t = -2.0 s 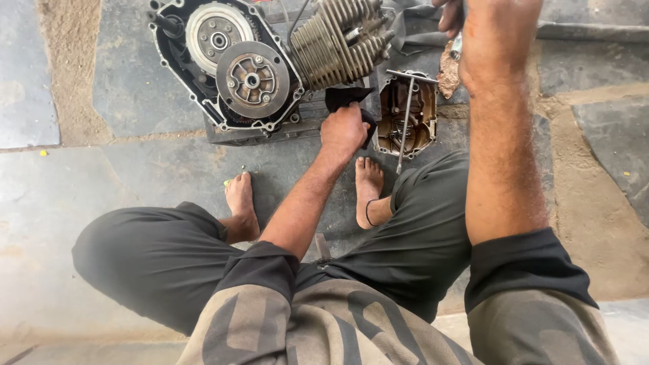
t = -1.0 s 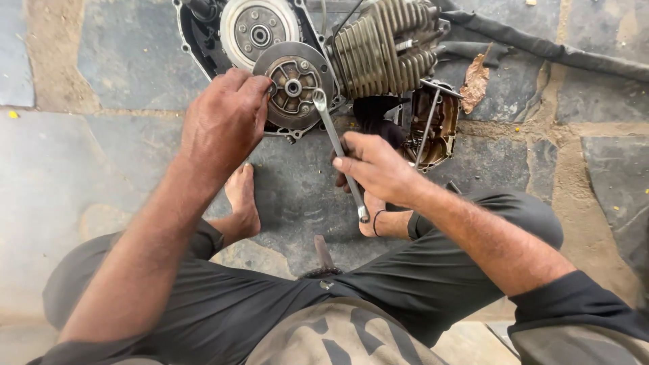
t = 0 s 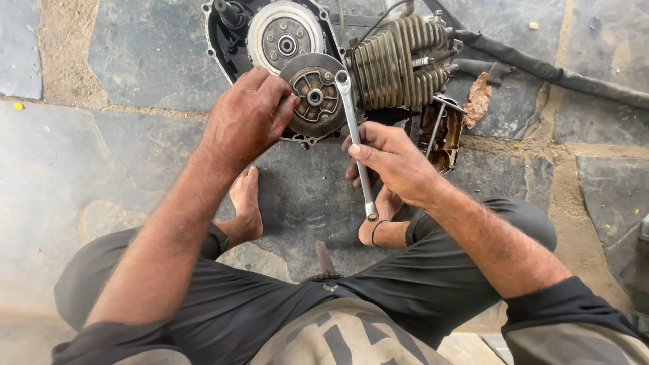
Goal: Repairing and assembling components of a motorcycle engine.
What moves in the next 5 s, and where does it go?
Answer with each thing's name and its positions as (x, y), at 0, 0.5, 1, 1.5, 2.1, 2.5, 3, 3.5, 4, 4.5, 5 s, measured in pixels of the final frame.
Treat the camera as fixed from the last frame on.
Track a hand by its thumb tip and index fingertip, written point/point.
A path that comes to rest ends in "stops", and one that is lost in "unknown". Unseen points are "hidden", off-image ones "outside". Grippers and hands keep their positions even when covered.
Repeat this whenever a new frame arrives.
silver ring spanner: (356, 145) (364, 144) (371, 148) (370, 146) (374, 146) (375, 144) (377, 143) (379, 125) (365, 114) (340, 66) (329, 77)
right hand: (352, 147)/(346, 151) (359, 139)/(351, 145) (367, 139)/(359, 147) (365, 136)/(357, 144) (371, 136)/(361, 144) (371, 136)/(362, 144) (372, 135)/(364, 142) (369, 119)/(371, 126) (357, 105)/(353, 119) (316, 79)/(335, 75) (324, 83)/(337, 82)

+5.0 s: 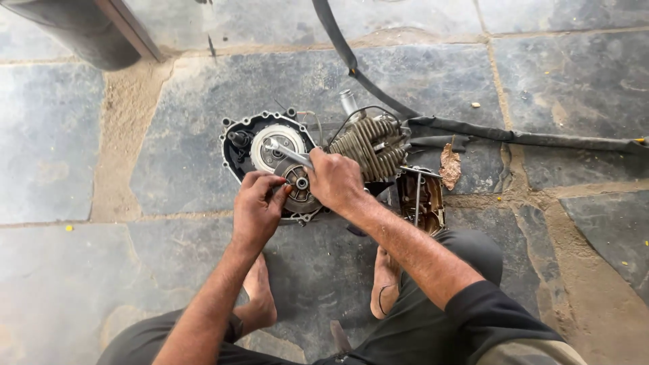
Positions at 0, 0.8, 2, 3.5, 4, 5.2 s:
silver ring spanner: (309, 164) (341, 210) (343, 200) (379, 186) (330, 244) (370, 165)
left hand: (287, 189)/(282, 181) (289, 187)/(282, 181) (290, 187)/(283, 181) (291, 190)/(281, 180) (299, 198)/(286, 178) (315, 169)/(312, 165)
right hand: (306, 169)/(316, 167) (338, 201)/(336, 208) (349, 210)/(341, 193) (361, 166)/(359, 176) (329, 244)/(326, 250) (357, 174)/(369, 177)

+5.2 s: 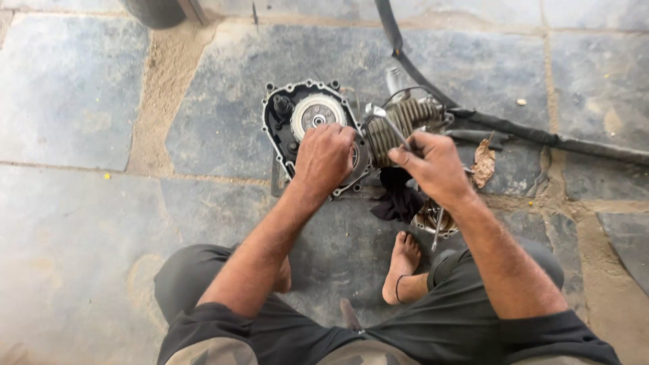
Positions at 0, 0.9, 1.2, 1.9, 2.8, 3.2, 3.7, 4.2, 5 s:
silver ring spanner: (406, 145) (376, 132) (377, 130) (361, 129) (346, 149) stops
left hand: (348, 144)/(346, 139) (354, 139)/(341, 133) (353, 139)/(342, 131) (350, 139)/(341, 135) (324, 169)/(318, 153) stops
right hand: (391, 153)/(402, 157) (365, 140)/(367, 142) (364, 137)/(367, 141) (353, 134)/(353, 133) (341, 151)/(351, 150) (338, 152)/(349, 144) (345, 156)/(349, 150) (347, 156)/(350, 149) (349, 150)/(352, 146)

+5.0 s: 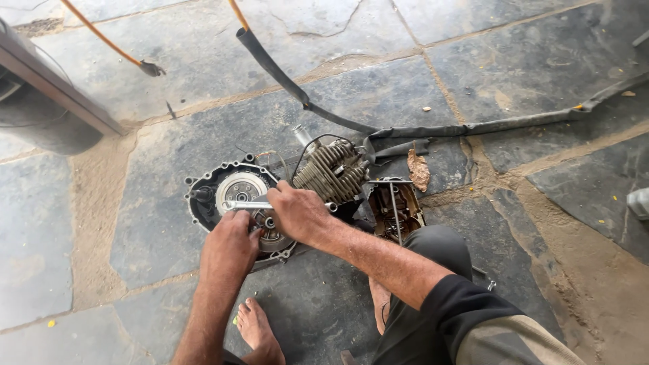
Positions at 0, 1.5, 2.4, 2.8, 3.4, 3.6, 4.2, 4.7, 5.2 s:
silver ring spanner: (279, 206) (277, 203) (277, 199) (278, 200) (277, 197) (279, 191) stops
left hand: (261, 233)/(250, 224) (260, 229)/(250, 224) (259, 225)/(250, 220) (259, 225)/(251, 219) (259, 220)/(250, 215) (250, 217)/(246, 211) (248, 219)/(241, 211) (247, 218)/(242, 211) (259, 213)/(241, 212)
right hand: (278, 205)/(279, 200) (270, 207)/(277, 200) (273, 207)/(277, 198) (276, 204)/(280, 197) (278, 194)/(282, 190) (279, 190)/(276, 187) (263, 198)/(277, 190) stops

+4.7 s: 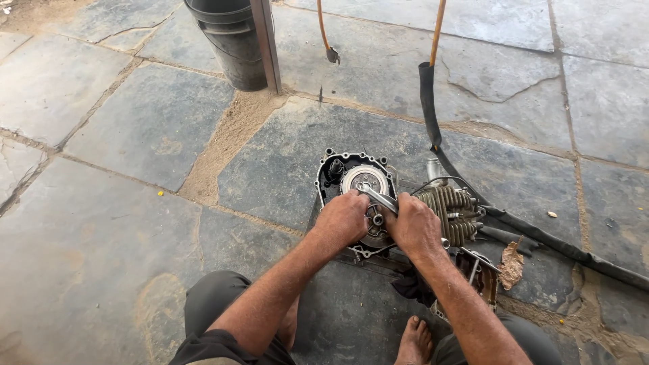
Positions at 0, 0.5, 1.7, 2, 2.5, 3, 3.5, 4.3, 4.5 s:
silver ring spanner: (402, 212) (402, 212) (386, 209) (406, 218) (439, 231) (424, 213) (426, 211) stops
left hand: (361, 217)/(359, 209) (373, 218)/(358, 209) (358, 215)/(356, 204) (357, 216)/(349, 207) (354, 209)/(348, 202) (353, 213)/(350, 201) stops
right hand: (381, 211)/(397, 210) (384, 211)/(399, 208) (366, 204)/(383, 200) (442, 194)/(439, 201) (438, 214)/(438, 212) (420, 214)/(426, 217) (418, 219)/(426, 223) (422, 209)/(429, 202) (422, 210)/(430, 207)

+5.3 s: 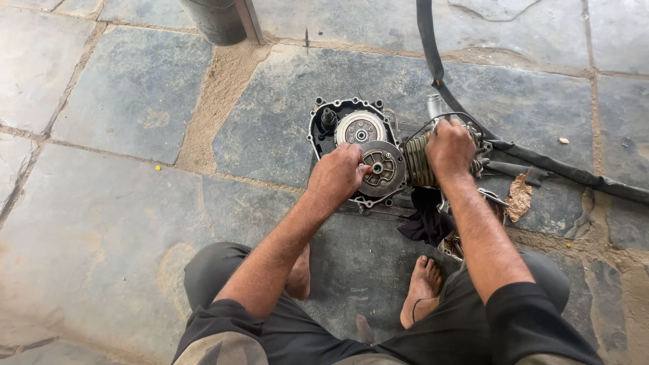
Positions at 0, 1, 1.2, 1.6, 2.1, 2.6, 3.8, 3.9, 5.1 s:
silver ring spanner: (438, 142) (441, 152) (451, 160) (439, 160) (451, 138) (407, 156) (404, 162) (403, 159) (398, 156)
left hand: (371, 170)/(356, 162) (367, 166)/(362, 151) (368, 169)/(364, 150) (366, 167)/(361, 152) (360, 162)/(352, 156) (363, 169)/(353, 162) stops
right hand: (432, 131)/(438, 130) (439, 176)/(437, 145) (443, 189)/(437, 160) (438, 185)/(434, 160) (459, 169)/(458, 140) (416, 182)/(411, 150) (415, 191)/(419, 162) (417, 194)/(418, 162) (402, 168)/(407, 154)

